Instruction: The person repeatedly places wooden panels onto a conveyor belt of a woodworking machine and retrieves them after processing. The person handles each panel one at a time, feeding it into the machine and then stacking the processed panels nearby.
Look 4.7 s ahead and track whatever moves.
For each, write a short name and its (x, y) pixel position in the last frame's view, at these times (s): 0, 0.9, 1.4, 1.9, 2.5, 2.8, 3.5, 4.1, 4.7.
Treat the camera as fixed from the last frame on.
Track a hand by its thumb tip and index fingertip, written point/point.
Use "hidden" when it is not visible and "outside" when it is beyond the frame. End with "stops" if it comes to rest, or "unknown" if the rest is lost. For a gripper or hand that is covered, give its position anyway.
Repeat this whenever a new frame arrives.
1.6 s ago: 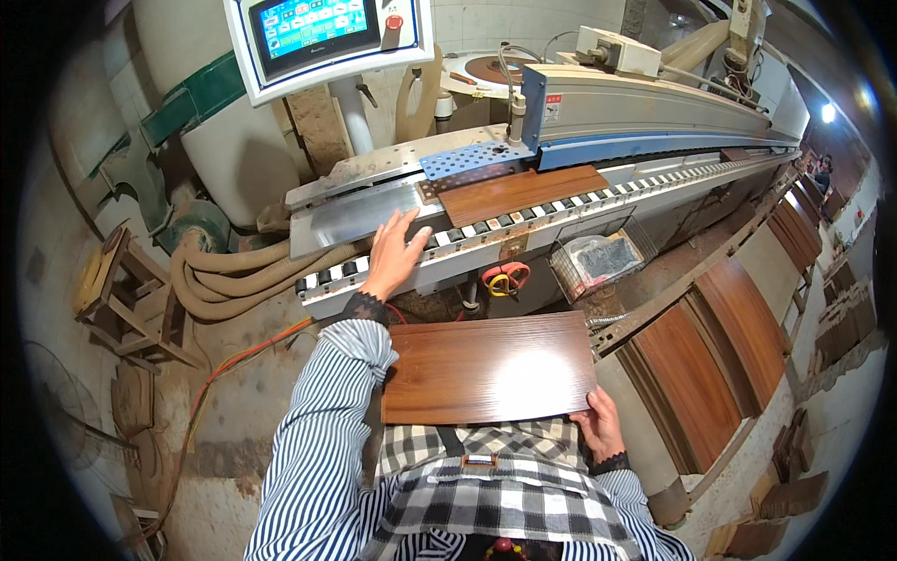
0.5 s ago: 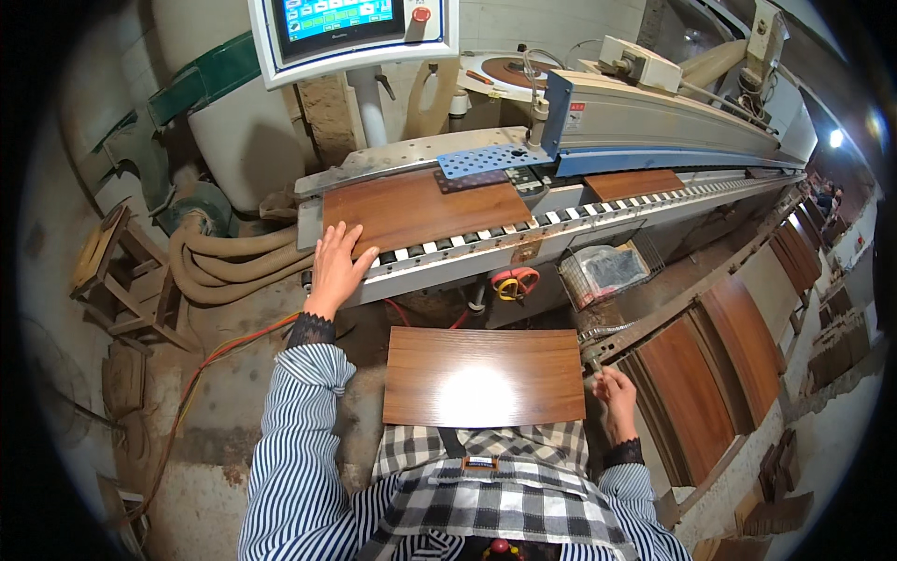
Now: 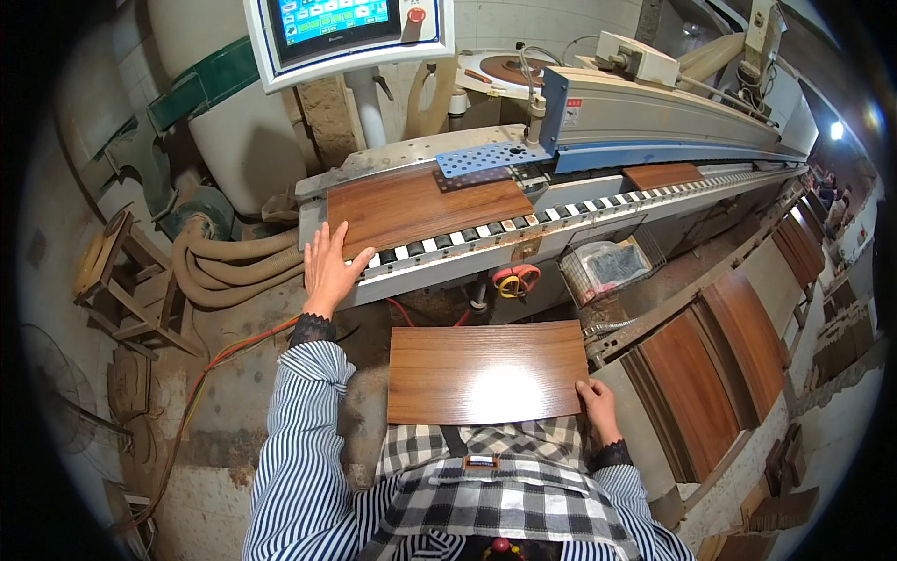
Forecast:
brown wood-grain panel: (428, 208) (431, 207) (433, 207) (436, 206) (467, 200) (507, 196) (707, 171) stops
brown wood-grain panel: (486, 373) (484, 375) (485, 375) (485, 375) (484, 376) (488, 374) (480, 285) (424, 218) (427, 207)
left hand: (370, 252)/(342, 224) (367, 253)/(337, 224) (363, 255)/(337, 225) (345, 261)/(333, 236) (387, 248)/(377, 228) (440, 233)/(426, 210) (381, 322)/(373, 278) (361, 264)/(346, 240) (370, 254)/(342, 227)
right hand: (580, 383)/(577, 385) (579, 392)/(572, 388) (579, 391)/(573, 388) (579, 392)/(572, 388) (578, 394)/(572, 389) (580, 399)/(575, 383) (591, 331)/(584, 309) (584, 347)/(571, 339) (538, 415)/(541, 396)

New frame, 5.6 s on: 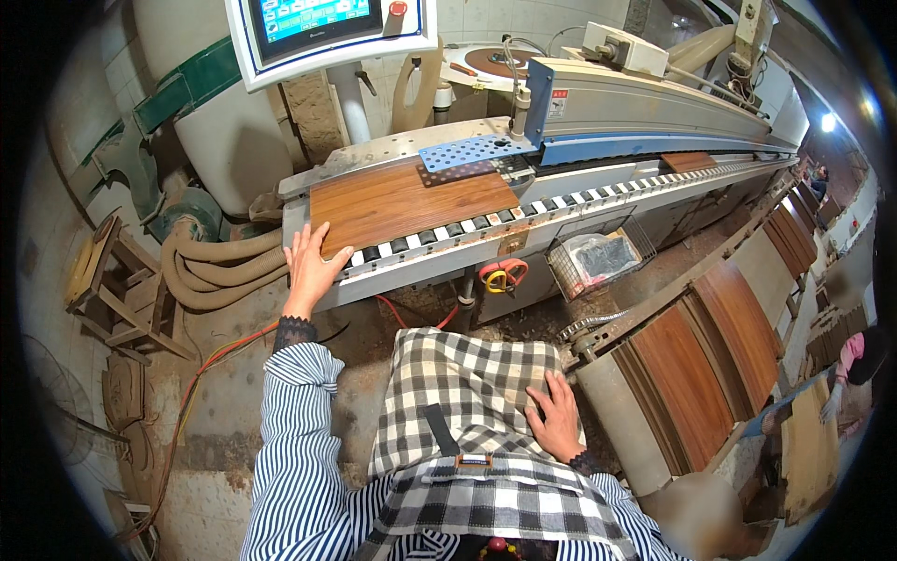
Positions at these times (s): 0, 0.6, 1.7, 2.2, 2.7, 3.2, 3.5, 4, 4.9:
brown wood-grain panel: (412, 203) hidden (505, 194) (655, 189) stops
brown wood-grain panel: (683, 381) (683, 381) (683, 381) (683, 381) (679, 390) (663, 405) (616, 409) (467, 382) (453, 324)

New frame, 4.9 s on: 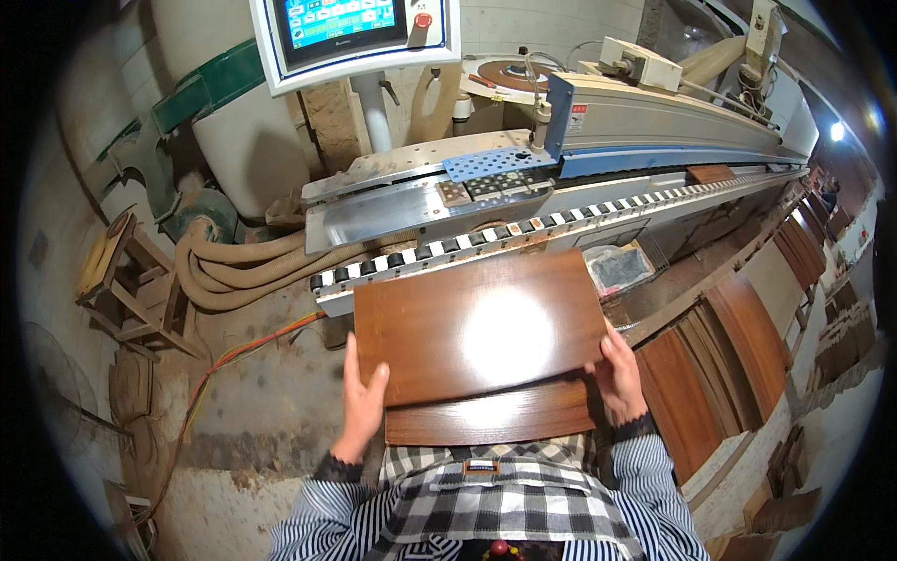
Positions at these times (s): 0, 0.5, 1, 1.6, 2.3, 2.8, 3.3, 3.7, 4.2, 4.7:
brown wood-grain panel: (479, 328) (434, 228) (448, 210) (496, 207) (553, 200) (754, 177) stops
brown wood-grain panel: (488, 418) (488, 418) (499, 387) (522, 379) (524, 381) (521, 317) (438, 243) (439, 212) stops
brown wood-grain panel: hidden hidden hidden hidden hidden (509, 403) (509, 403) (501, 385) (508, 378) (509, 377)
left hand: (384, 366)/(356, 333) (372, 271)/(357, 241) (373, 259)/(350, 233) (361, 256)/(348, 234) (445, 234)/(426, 209) (372, 305)/(367, 272) (356, 288)/(343, 260) (370, 253)/(353, 235) (368, 257)/(343, 230) unknown
right hand: (604, 337)/(595, 314) (568, 253)/(560, 244) (593, 400)/(603, 389) (599, 386)/(591, 383) (602, 392)/(590, 385) (611, 354)/(596, 337) (575, 301)/(562, 287) (590, 395)/(606, 377) (599, 383)/(607, 393) (596, 384)/(588, 384)

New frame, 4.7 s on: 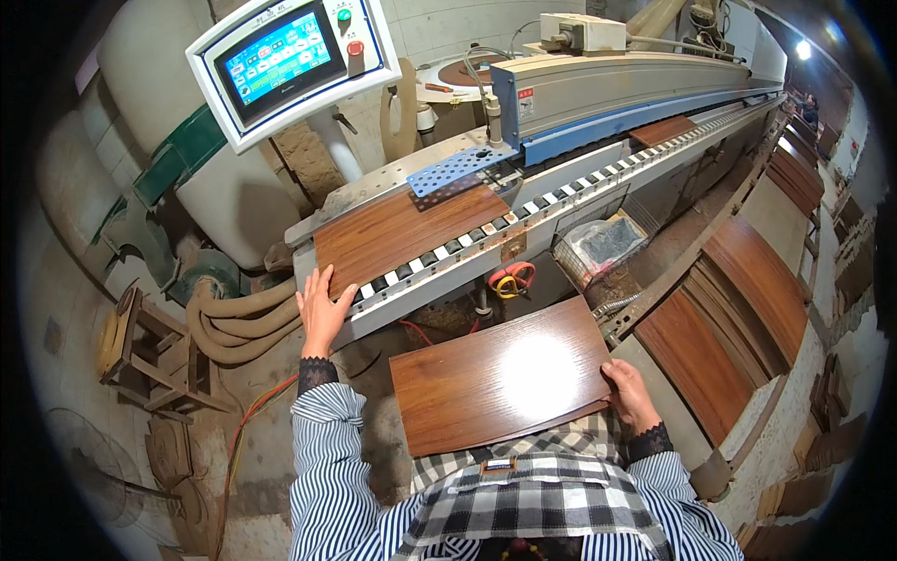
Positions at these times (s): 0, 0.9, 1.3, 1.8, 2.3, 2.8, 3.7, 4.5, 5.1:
brown wood-grain panel: (408, 233) (421, 228) (430, 224) (456, 213) (671, 127) stops
brown wood-grain panel: (502, 377) (502, 374) (504, 374) (505, 375) (505, 377) (449, 293) (411, 232) (411, 232) (420, 228)
brown wood-grain panel: hidden hidden hidden hidden hidden (492, 401) (502, 383) stops
right hand: (606, 363)/(598, 365) (602, 368)/(595, 366) (601, 369)/(595, 366) (602, 369)/(594, 366) (608, 377)/(596, 362) (574, 303)/(562, 285) (602, 376)/(603, 366) (613, 374)/(605, 373) (608, 376)/(600, 375)

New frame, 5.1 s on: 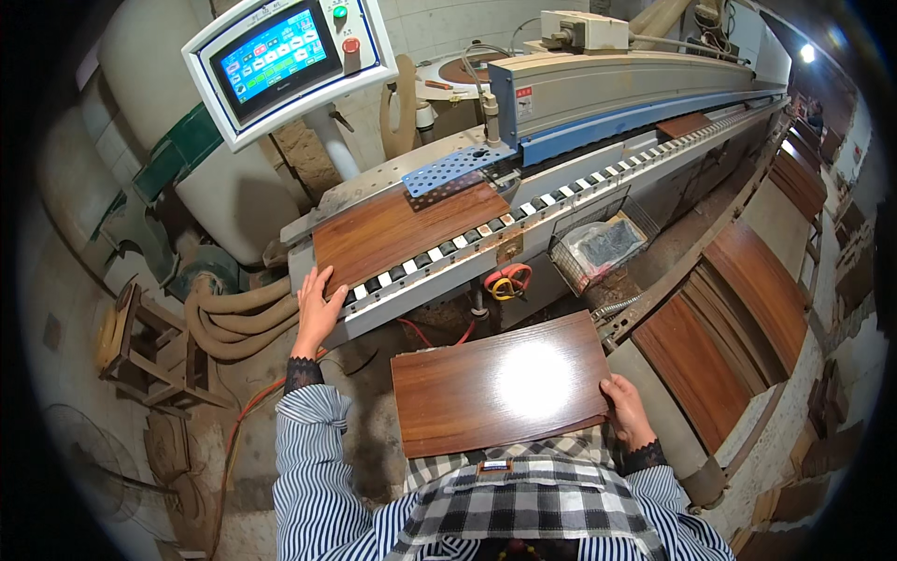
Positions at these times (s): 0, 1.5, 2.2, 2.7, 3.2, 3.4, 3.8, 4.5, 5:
brown wood-grain panel: (409, 233) (472, 205) (624, 147) stops
brown wood-grain panel: (500, 384) (505, 383) (448, 284) (399, 238) (404, 233) stops
brown wood-grain panel: hidden hidden (487, 404) (497, 393) (501, 387) stops
left hand: (344, 289)/(330, 269) (420, 250)/(397, 227) (376, 351)/(360, 312) (353, 292)/(335, 275) (353, 285)/(327, 263) (355, 285)/(328, 264) unknown
right hand: (603, 381)/(595, 380) (606, 389)/(599, 372) (564, 298)/(555, 278) (583, 355)/(587, 328) (596, 381)/(608, 383) (601, 378)/(614, 381) (604, 377)/(596, 375) (599, 383)/(591, 380) (598, 383)/(590, 381)

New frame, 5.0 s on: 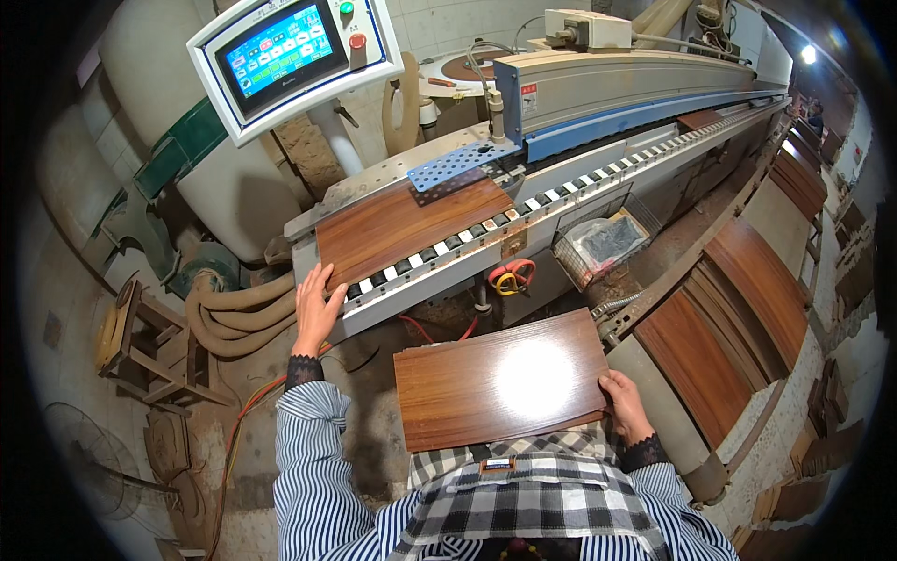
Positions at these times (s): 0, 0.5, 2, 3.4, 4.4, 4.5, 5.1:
brown wood-grain panel: (413, 230) (415, 227) (697, 121) stops
brown wood-grain panel: (502, 380) (500, 380) (471, 291) (416, 227) stops
brown wood-grain panel: hidden hidden (499, 398) (510, 382) stops
left hand: (343, 288)/(329, 266) (340, 288)/(328, 267) (378, 339)/(364, 300) (357, 280)/(332, 260) (352, 284)/(333, 262) stops
right hand: (602, 378)/(593, 376) (602, 378)/(593, 377) (586, 321)/(577, 297) (610, 376)/(616, 381) (607, 378)/(599, 377) stops

